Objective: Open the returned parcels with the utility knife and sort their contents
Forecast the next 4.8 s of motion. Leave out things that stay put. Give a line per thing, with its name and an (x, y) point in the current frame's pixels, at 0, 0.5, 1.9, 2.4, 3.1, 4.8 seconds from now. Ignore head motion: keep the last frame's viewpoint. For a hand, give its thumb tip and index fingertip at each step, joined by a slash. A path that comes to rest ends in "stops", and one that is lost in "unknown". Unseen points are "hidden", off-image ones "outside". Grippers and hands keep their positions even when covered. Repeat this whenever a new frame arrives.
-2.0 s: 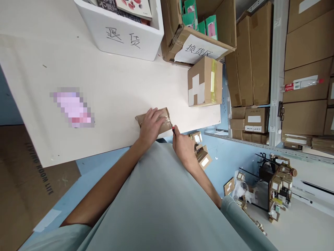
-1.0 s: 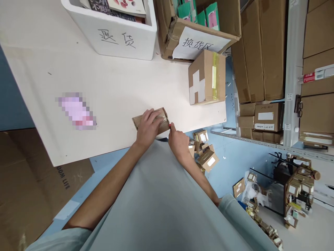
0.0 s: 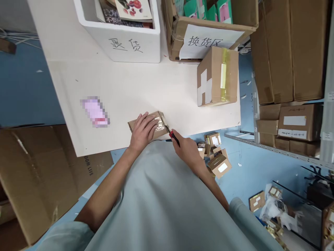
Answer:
small cardboard parcel: (149, 126) (139, 130) (154, 126) (156, 125) (155, 125) (152, 126)
red and black utility knife: (173, 136) (168, 126) (147, 128) (180, 122) (179, 126) (174, 125)
left hand: (156, 126)/(159, 122) (128, 140)/(129, 130) (140, 131)/(141, 124) (140, 131)/(139, 124) (140, 130)/(137, 125) (168, 120)/(173, 115)
right hand: (174, 139)/(174, 130) (166, 121)/(166, 124) (152, 128)/(151, 127) (186, 122)/(185, 121) (179, 127)/(176, 125) (178, 132)/(175, 130)

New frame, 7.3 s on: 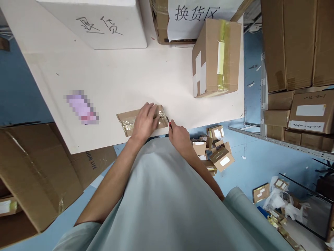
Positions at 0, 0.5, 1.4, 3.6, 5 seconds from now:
small cardboard parcel: (142, 120) (140, 120) (141, 124) (127, 123) (128, 124)
red and black utility knife: (170, 125) (166, 120) (168, 127) (147, 130) (129, 132)
left hand: (159, 118)/(159, 105) (157, 116)/(160, 110) (157, 119)/(159, 109) (141, 123)/(142, 120) (140, 123)/(145, 123)
right hand: (171, 129)/(171, 122) (167, 125)/(167, 121) (169, 128)/(168, 125) (155, 131)/(154, 120) (150, 141)/(152, 126)

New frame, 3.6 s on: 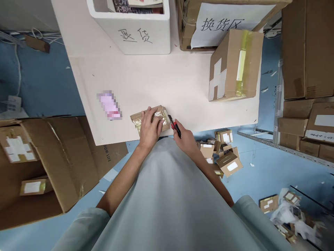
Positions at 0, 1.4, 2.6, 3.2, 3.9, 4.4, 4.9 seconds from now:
small cardboard parcel: (150, 121) (151, 122) (151, 121) (153, 121) (144, 127) (143, 124) (159, 113)
red and black utility knife: (176, 128) (166, 128) (174, 131) (174, 126) (189, 107) (192, 115) (192, 115)
left hand: (163, 121)/(163, 119) (161, 121)/(165, 122) (164, 121)/(165, 119) (163, 121)/(162, 119) (128, 138)/(123, 126) (124, 134)/(122, 124) (141, 121)/(142, 112)
right hand: (174, 130)/(173, 119) (170, 138)/(171, 125) (172, 130)/(172, 124) (174, 129)/(171, 123) (189, 112)/(189, 107) (162, 116)/(162, 117) (178, 113)/(178, 104)

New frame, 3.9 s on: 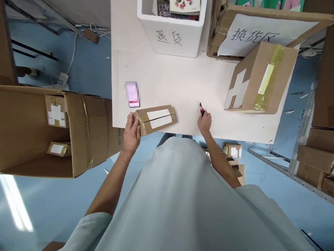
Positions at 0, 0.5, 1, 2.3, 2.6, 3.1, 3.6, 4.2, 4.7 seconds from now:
small cardboard parcel: (156, 119) (156, 116) (173, 110) (173, 112) (173, 111) (172, 114) (170, 111) (171, 107) (171, 107)
red and black utility knife: (202, 111) (204, 119) stops
left hand: (140, 126)/(139, 114) (138, 121)/(139, 112) (155, 114)/(158, 105) (172, 119)/(174, 118) (163, 115)/(165, 113) (158, 118)/(159, 109) (158, 120)/(160, 113) (161, 112)/(159, 105) (169, 108)/(174, 109)
right hand: (201, 115)/(203, 111) (175, 113)/(174, 114) (191, 114)/(192, 105) (181, 107)/(180, 107) (182, 114)/(181, 114) (182, 122)/(185, 110) (180, 125)/(180, 99) (177, 118)/(177, 97) (179, 110)/(176, 107)

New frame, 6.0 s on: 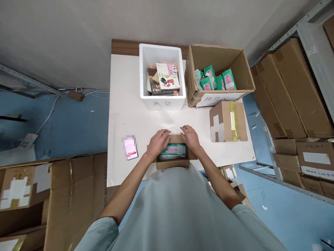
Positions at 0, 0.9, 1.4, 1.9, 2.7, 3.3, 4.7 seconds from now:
small cardboard parcel: (173, 151) (171, 153) (170, 151) (165, 151) (165, 151) (173, 152) (172, 156)
green product box: (174, 149) (174, 149) (172, 149) (195, 149) (208, 153) (213, 154) (213, 154)
white packing strips: (175, 130) (169, 127) (169, 127) (169, 127) (169, 127) (169, 127) (166, 130)
left hand: (168, 137)/(171, 132) (170, 157)/(175, 150) (167, 158)/(173, 150) (208, 161)/(200, 149) (213, 163)/(208, 158) (163, 141)/(159, 134) (162, 129)/(166, 127)
right hand: (182, 133)/(179, 128) (184, 159)/(182, 155) (190, 159)/(187, 153) (202, 168)/(206, 147) (213, 160)/(212, 153) (190, 140)/(189, 132) (170, 127)/(165, 124)

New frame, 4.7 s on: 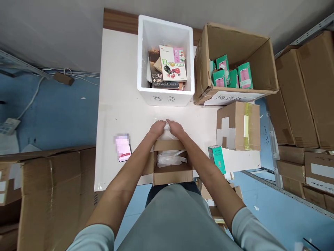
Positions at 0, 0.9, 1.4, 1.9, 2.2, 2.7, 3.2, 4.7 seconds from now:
small cardboard parcel: (172, 162) (172, 162) (172, 162) (172, 162) (172, 162) (173, 168) (164, 157) (182, 161)
white packing strips: (167, 130) (173, 160) (172, 135) (171, 136) (175, 141) (171, 163) stops
left hand: (162, 128)/(167, 126) (166, 166)/(172, 155) (165, 140)/(168, 127) (166, 138)/(170, 129) (170, 144)/(174, 138) (159, 168)/(159, 157) (145, 154)/(145, 145) (222, 182)/(216, 161)
right hand: (172, 127)/(166, 122) (180, 166)/(176, 154) (175, 141)/(176, 127) (174, 135)/(172, 135) (180, 140)/(176, 139) (192, 162)/(193, 152) (184, 150)/(183, 145) (229, 172)/(234, 140)

